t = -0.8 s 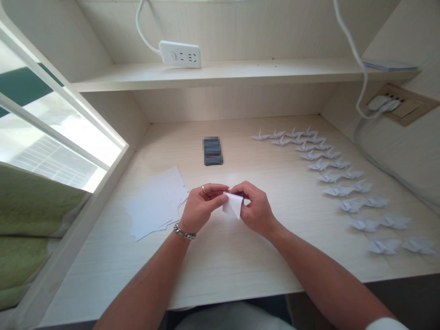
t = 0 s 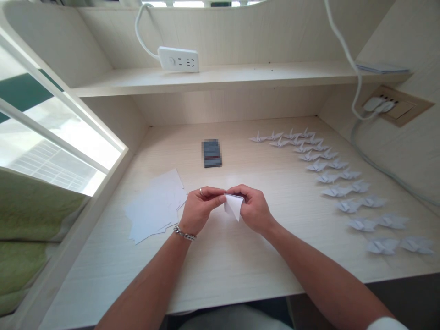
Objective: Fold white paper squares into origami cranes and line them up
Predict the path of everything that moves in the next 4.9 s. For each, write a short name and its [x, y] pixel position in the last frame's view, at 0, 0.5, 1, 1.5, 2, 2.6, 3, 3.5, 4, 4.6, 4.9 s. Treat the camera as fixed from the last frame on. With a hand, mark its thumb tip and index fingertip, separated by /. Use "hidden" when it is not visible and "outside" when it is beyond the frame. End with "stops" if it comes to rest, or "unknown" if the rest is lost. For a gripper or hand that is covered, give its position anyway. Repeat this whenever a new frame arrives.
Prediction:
folded white origami paper: [234, 204] [234, 204] [232, 199] [227, 189] [226, 194] [225, 190] [227, 192] [228, 195] [230, 196] [233, 192] [233, 192]
left hand: [226, 199]/[224, 193] [226, 199]/[226, 192] [227, 196]/[225, 194] [225, 192]/[221, 191] [229, 198]/[225, 191] [228, 196]/[223, 183] [225, 193]/[223, 186] [226, 194]/[224, 187] [231, 198]/[227, 188] [234, 198]/[231, 206] [234, 198]/[230, 207]
right hand: [230, 201]/[224, 193] [229, 202]/[226, 195] [230, 199]/[230, 203] [232, 189]/[230, 185] [231, 193]/[231, 184] [232, 191]/[229, 185] [232, 191]/[229, 184] [231, 190]/[228, 184] [231, 189]/[229, 188] [236, 184]/[235, 183] [236, 183]/[235, 183]

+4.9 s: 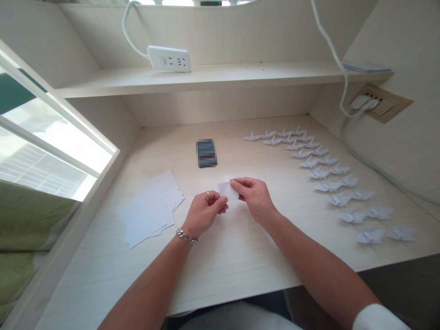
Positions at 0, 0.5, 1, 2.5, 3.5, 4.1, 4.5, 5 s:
folded white origami paper: [228, 192] [226, 191] [226, 193] [225, 186] [222, 187] [222, 188] [220, 197] [222, 199]
left hand: [230, 197]/[226, 206] [227, 196]/[223, 207] [223, 193]/[220, 199] [222, 194]/[219, 201] [225, 196]/[219, 205] [221, 192]/[218, 199] [221, 193]/[216, 200] [209, 186]/[210, 189]
right hand: [231, 182]/[230, 183] [224, 193]/[225, 193] [223, 197]/[224, 197] [225, 193]/[228, 186] [224, 192]/[228, 198] stops

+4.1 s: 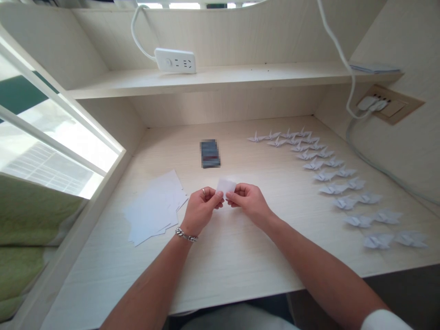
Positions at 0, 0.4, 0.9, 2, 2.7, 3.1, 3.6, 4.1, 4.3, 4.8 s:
folded white origami paper: [225, 188] [224, 197] [226, 199] [221, 199] [226, 203] stops
left hand: [225, 193]/[222, 199] [225, 194]/[220, 200] [214, 186]/[214, 189] [221, 194]/[217, 193] [219, 192]/[217, 193] [222, 193]/[218, 197] [225, 197]/[224, 202] [221, 194]/[220, 196] [225, 195]/[222, 199] [225, 194]/[223, 197]

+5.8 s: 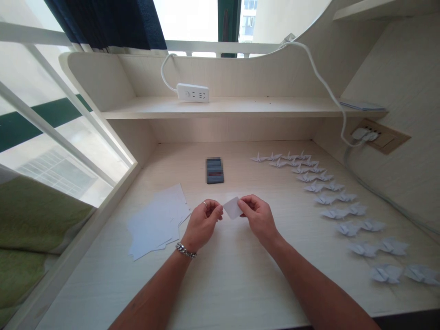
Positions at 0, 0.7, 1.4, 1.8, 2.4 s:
folded white origami paper: [233, 208] [229, 214] [228, 223] stops
left hand: [223, 206]/[221, 211] [228, 214]/[226, 212] [228, 218]/[227, 216] [227, 219]/[226, 217] [224, 219]/[225, 218]
right hand: [238, 200]/[238, 203] [232, 208]/[232, 209] [229, 217]/[228, 216] [228, 219]/[228, 216] [229, 223]/[226, 216]

